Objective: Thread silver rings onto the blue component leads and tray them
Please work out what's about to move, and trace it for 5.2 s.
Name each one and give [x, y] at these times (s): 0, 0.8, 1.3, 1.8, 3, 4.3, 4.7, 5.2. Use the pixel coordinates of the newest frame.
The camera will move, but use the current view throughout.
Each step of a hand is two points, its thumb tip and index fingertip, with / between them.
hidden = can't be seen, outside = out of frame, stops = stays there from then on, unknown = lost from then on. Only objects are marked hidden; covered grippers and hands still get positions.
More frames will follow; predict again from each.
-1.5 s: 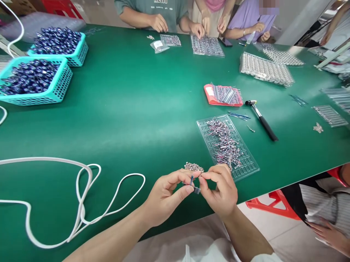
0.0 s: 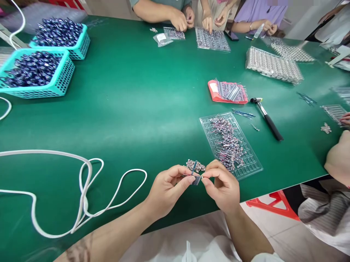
blue component strip: [196, 178] [195, 180] [196, 180] [196, 184] [196, 189] [194, 176] [187, 165] [182, 160]
small blue component: hidden hidden hidden hidden hidden [212, 169] [231, 155] hidden
left hand: [195, 178]/[192, 179] [194, 178]/[192, 180] [194, 180]/[193, 183] [194, 181]/[194, 184] [195, 184]/[193, 190] [191, 175]/[191, 178] [186, 164]/[184, 165] [182, 157]/[179, 160]
right hand: [203, 178]/[203, 180] [202, 179]/[202, 181] [203, 179]/[202, 181] [201, 184]/[200, 182] [199, 188]/[199, 185] [223, 171]/[220, 172] [235, 159]/[232, 154] [195, 174]/[190, 176]

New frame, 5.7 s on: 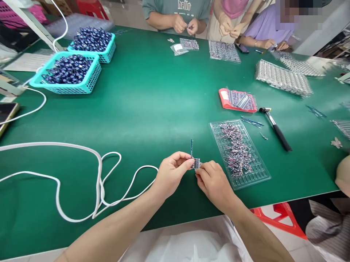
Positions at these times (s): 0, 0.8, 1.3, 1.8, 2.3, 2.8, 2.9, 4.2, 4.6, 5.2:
blue component strip: [196, 162] [210, 181] [210, 182] [208, 180] [210, 182] [208, 180] [208, 180] stops
left hand: [196, 160]/[192, 161] [207, 180]/[203, 183] [206, 182]/[205, 184] [205, 180]/[203, 183] [207, 183]/[205, 185] [208, 178]/[204, 180] [208, 177]/[203, 180] [206, 178]/[203, 182] [208, 176]/[202, 177] [207, 178]/[202, 178]
right hand: [199, 173]/[196, 175] [217, 174]/[213, 171] [216, 173]/[216, 174] [215, 174]/[214, 174] [216, 174]/[215, 174] [214, 175]/[211, 174] [214, 175]/[211, 174] [215, 177]/[212, 176] [216, 179]/[215, 178] [215, 179]/[213, 179]

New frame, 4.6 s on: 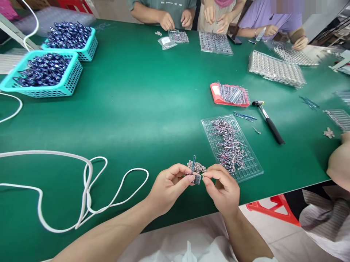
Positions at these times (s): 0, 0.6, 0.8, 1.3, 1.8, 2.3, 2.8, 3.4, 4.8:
blue component strip: [196, 178] [197, 178] [197, 178] [196, 182] [197, 186] [196, 188] [196, 192] [197, 186] [199, 181]
left hand: [196, 177]/[191, 178] [196, 179]/[192, 178] [193, 178]/[192, 179] [193, 179]/[192, 181] [194, 184]/[192, 185] [194, 185]/[193, 189] [194, 188]/[194, 194] [195, 184]/[192, 186] [196, 182]/[196, 184]
right hand: [206, 178]/[204, 178] [205, 179]/[202, 179] [204, 180]/[202, 179] [201, 181]/[201, 183] [201, 186]/[200, 184] [200, 189]/[200, 185] [199, 192]/[199, 189] [201, 186]/[199, 184] [204, 182]/[202, 182]

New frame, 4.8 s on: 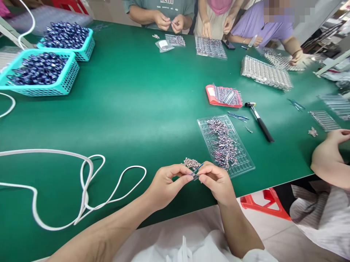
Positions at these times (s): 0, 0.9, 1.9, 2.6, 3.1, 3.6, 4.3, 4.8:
blue component strip: [195, 175] [184, 162] [186, 163] [197, 180] stops
left hand: [192, 176]/[193, 178] [184, 161]/[182, 159] [185, 162]/[182, 164] [192, 181]/[193, 184] [194, 180]/[191, 183] [193, 179]/[191, 181] stops
right hand: [200, 176]/[199, 176] [232, 154]/[231, 152] [191, 170]/[189, 173] [202, 172]/[200, 172] [205, 171]/[202, 170] [204, 170]/[201, 169] [205, 172]/[202, 170] [204, 173]/[202, 172]

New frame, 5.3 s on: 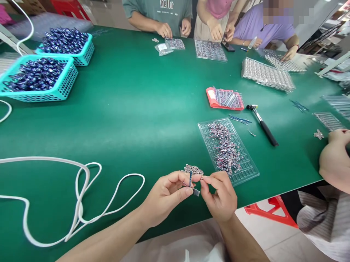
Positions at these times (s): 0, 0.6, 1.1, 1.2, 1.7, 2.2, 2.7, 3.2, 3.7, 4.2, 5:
blue component strip: [195, 190] [195, 190] [190, 183] [190, 184] [190, 182] [192, 180] [195, 182] stops
left hand: [194, 188]/[190, 190] [193, 188]/[190, 190] [188, 179]/[184, 181] [190, 180]/[185, 182] [191, 178]/[185, 180] [190, 178]/[186, 180] [195, 183]/[189, 182] [194, 186]/[192, 181] [192, 184]/[195, 185] [192, 185]/[190, 187] [191, 184]/[191, 188]
right hand: [205, 180]/[203, 179] [206, 181]/[203, 178] [204, 181]/[201, 178] [204, 180]/[201, 178] [203, 180]/[199, 177] [205, 182]/[203, 180] [204, 185]/[201, 181] [202, 186]/[201, 183] [202, 187]/[200, 185] stops

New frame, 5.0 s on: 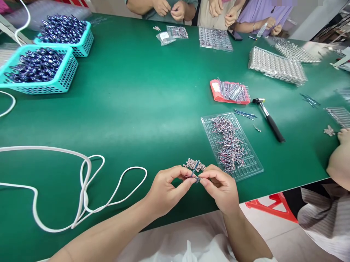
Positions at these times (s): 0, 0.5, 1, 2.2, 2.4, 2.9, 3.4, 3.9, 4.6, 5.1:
blue component strip: [197, 178] [196, 179] [196, 186] [196, 190] [196, 190] [197, 184] [200, 182] [198, 177] [197, 179] [189, 165]
small blue component: hidden hidden hidden hidden hidden hidden hidden hidden [205, 176] [225, 159]
left hand: [194, 179]/[193, 182] [193, 179]/[192, 182] [194, 184]/[194, 191] [195, 187]/[195, 195] [195, 188]/[196, 195] [196, 183]/[194, 186] [195, 183]/[198, 183] [197, 182]/[197, 176] [193, 179]/[193, 183] [190, 166]/[186, 164]
right hand: [202, 180]/[200, 180] [202, 180]/[199, 181] [199, 188]/[199, 185] [198, 191]/[199, 188] [198, 191]/[199, 188] [201, 186]/[200, 183] [202, 188]/[203, 180] [204, 181]/[203, 180] [215, 176]/[213, 176] [228, 165]/[225, 158]

